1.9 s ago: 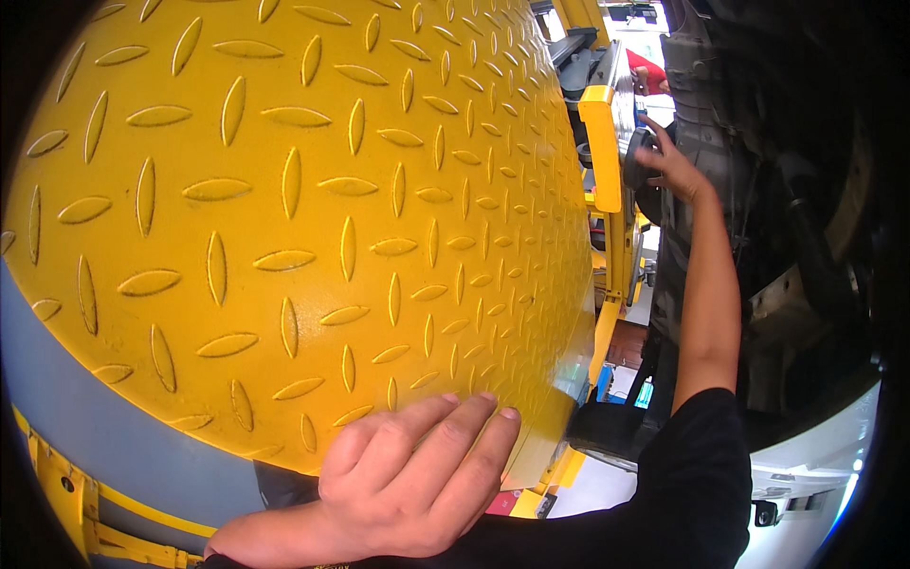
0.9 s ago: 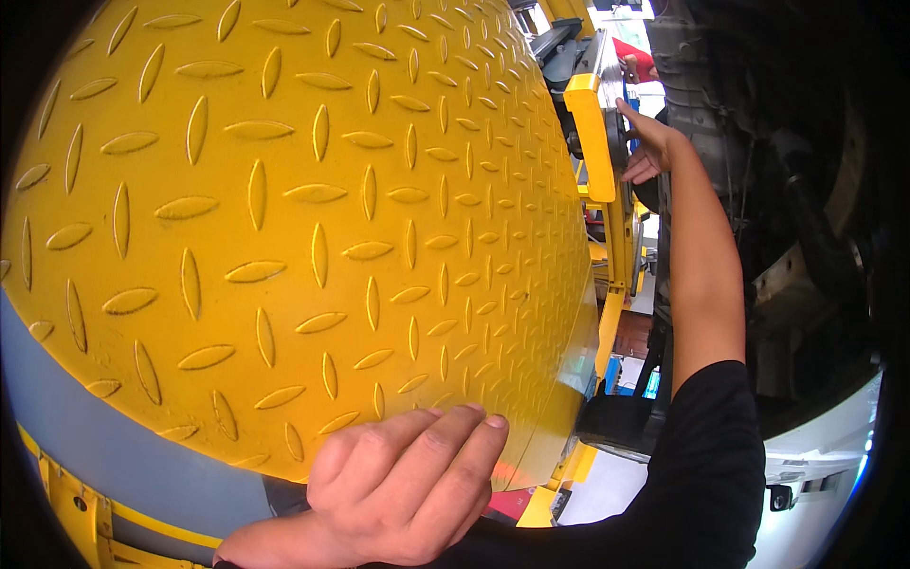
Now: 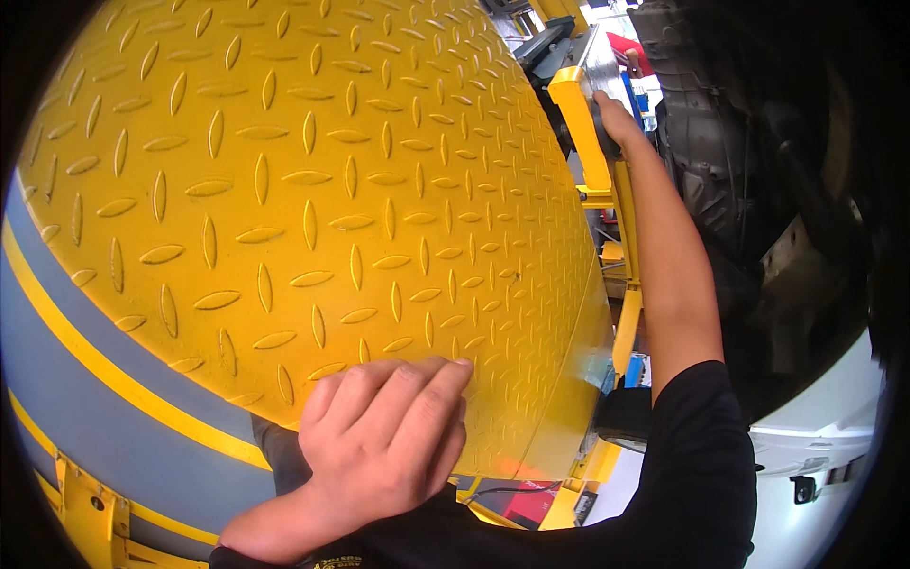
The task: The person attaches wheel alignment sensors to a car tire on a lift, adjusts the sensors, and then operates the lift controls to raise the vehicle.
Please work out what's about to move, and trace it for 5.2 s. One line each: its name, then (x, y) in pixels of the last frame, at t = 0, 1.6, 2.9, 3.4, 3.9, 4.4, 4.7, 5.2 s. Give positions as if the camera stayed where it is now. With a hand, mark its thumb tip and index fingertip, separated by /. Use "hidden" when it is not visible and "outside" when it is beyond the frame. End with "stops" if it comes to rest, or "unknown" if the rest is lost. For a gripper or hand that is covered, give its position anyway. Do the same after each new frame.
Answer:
left hand: (435, 404)/(456, 368) (476, 528)/(476, 520) (466, 565)/(461, 561) outside outside outside outside outside
right hand: (595, 91)/(598, 102) outside outside outside outside outside outside outside

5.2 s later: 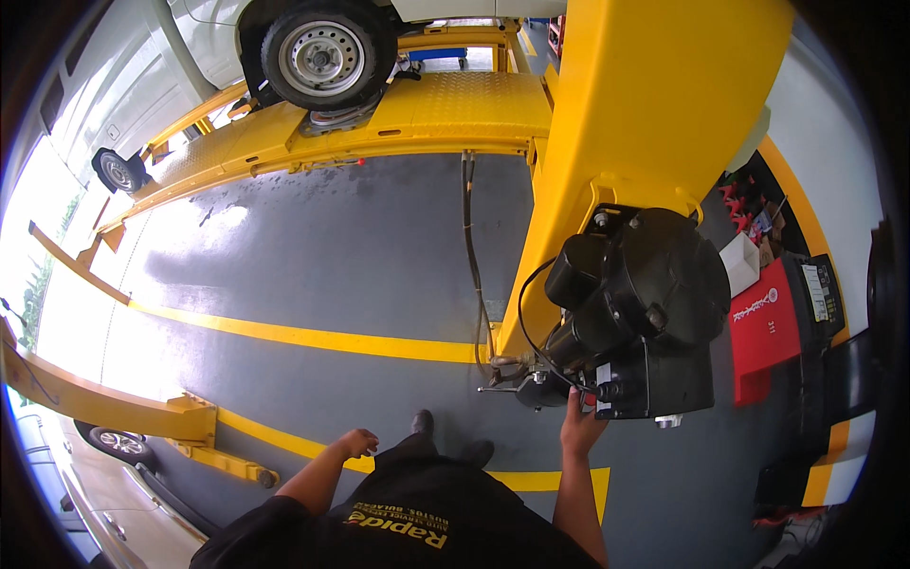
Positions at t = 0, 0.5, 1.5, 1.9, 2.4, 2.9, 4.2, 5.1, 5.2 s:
lift control lever with red knob: (587, 404) (595, 395) (592, 395) (596, 393) (594, 394) (599, 392) (595, 387) stops
left hand: (376, 443)/(377, 442) (368, 430)/(370, 431) (353, 442)/(356, 443) (350, 442)/(352, 443) (354, 444)/(356, 445) (355, 451)/(358, 448) (353, 446)/(362, 438) (367, 439)/(370, 437) (366, 440)/(369, 438)
right hand: (572, 390)/(599, 380) (581, 384)/(602, 381) (585, 381)/(614, 373) (582, 380)/(617, 370) (583, 380)/(619, 368) (590, 376)/(620, 366) (586, 372)/(614, 362) stops

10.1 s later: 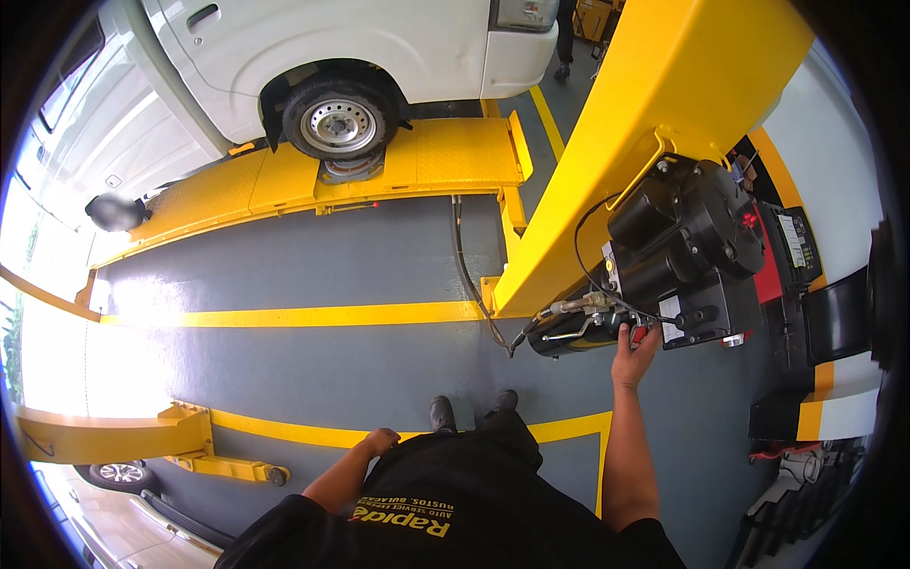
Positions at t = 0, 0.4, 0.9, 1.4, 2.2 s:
left hand: (398, 439)/(397, 440) (391, 444)/(395, 437) (393, 444)/(400, 436) (397, 444)/(405, 437) (420, 437)/(419, 443)

